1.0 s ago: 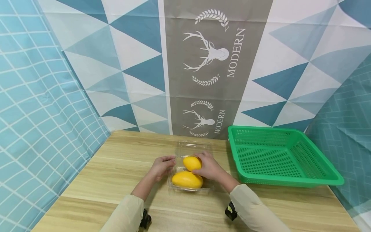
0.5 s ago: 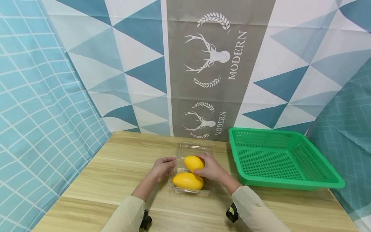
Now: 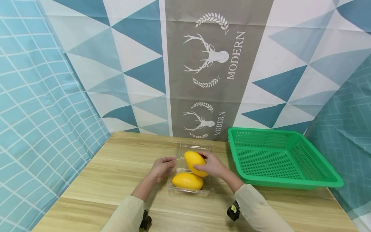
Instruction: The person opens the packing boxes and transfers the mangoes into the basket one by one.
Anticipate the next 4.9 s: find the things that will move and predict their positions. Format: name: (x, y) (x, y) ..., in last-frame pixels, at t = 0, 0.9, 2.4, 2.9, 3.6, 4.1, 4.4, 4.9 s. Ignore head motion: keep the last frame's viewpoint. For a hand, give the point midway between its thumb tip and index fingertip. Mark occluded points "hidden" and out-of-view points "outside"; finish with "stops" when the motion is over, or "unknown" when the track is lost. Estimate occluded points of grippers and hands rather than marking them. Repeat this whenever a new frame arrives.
yellow mango: (196, 164) (199, 162) (205, 157) (209, 156) (214, 154) (215, 153) (218, 153) (221, 152)
right hand: (191, 161) (194, 156) (200, 151) (204, 150) (210, 148) (212, 147) (214, 146) (218, 145)

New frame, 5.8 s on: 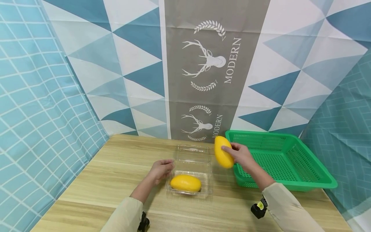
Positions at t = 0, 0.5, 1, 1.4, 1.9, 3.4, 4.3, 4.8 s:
yellow mango: (224, 152) (226, 152) (230, 152) (232, 152) (235, 152) (245, 155) stops
right hand: (221, 146) (224, 145) (228, 145) (230, 145) (235, 145) (244, 150) stops

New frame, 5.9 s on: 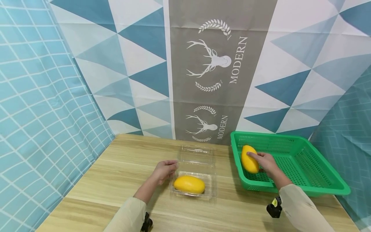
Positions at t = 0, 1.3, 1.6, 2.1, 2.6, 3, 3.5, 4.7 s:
yellow mango: (250, 159) (248, 162) (248, 163) (248, 164) (248, 165) (248, 165) stops
right hand: (249, 155) (248, 157) (248, 158) (248, 159) (248, 160) stops

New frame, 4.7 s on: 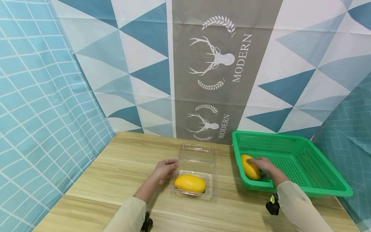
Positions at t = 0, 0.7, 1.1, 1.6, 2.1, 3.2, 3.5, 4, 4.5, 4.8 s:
right hand: (249, 163) (252, 161) (253, 160) (256, 158) (254, 156) (253, 150) (252, 148) (247, 147) (243, 145) (239, 145)

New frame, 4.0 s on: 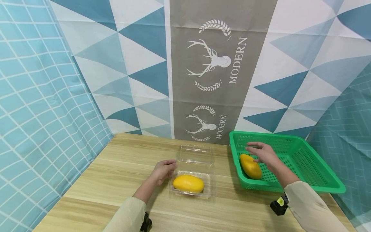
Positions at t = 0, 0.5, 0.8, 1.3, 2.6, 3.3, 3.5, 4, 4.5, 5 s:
right hand: (244, 146) (239, 144) (236, 145) (231, 145) (213, 152) (203, 155) (201, 157) (195, 162) (191, 165) (189, 167)

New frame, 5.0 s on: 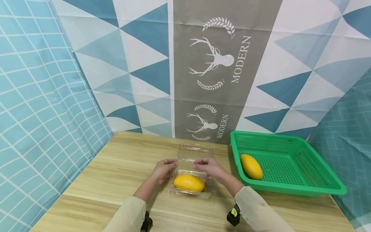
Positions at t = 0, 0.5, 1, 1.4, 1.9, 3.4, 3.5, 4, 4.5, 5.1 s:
yellow mango: (189, 183) (189, 183) (189, 183) (189, 183) (188, 182) (190, 179) (190, 178) (192, 176) (194, 172) (198, 168)
right hand: (190, 166) (185, 170) (181, 177) (180, 181) (179, 182) (181, 177) (182, 177) (184, 174) (186, 171) (191, 165)

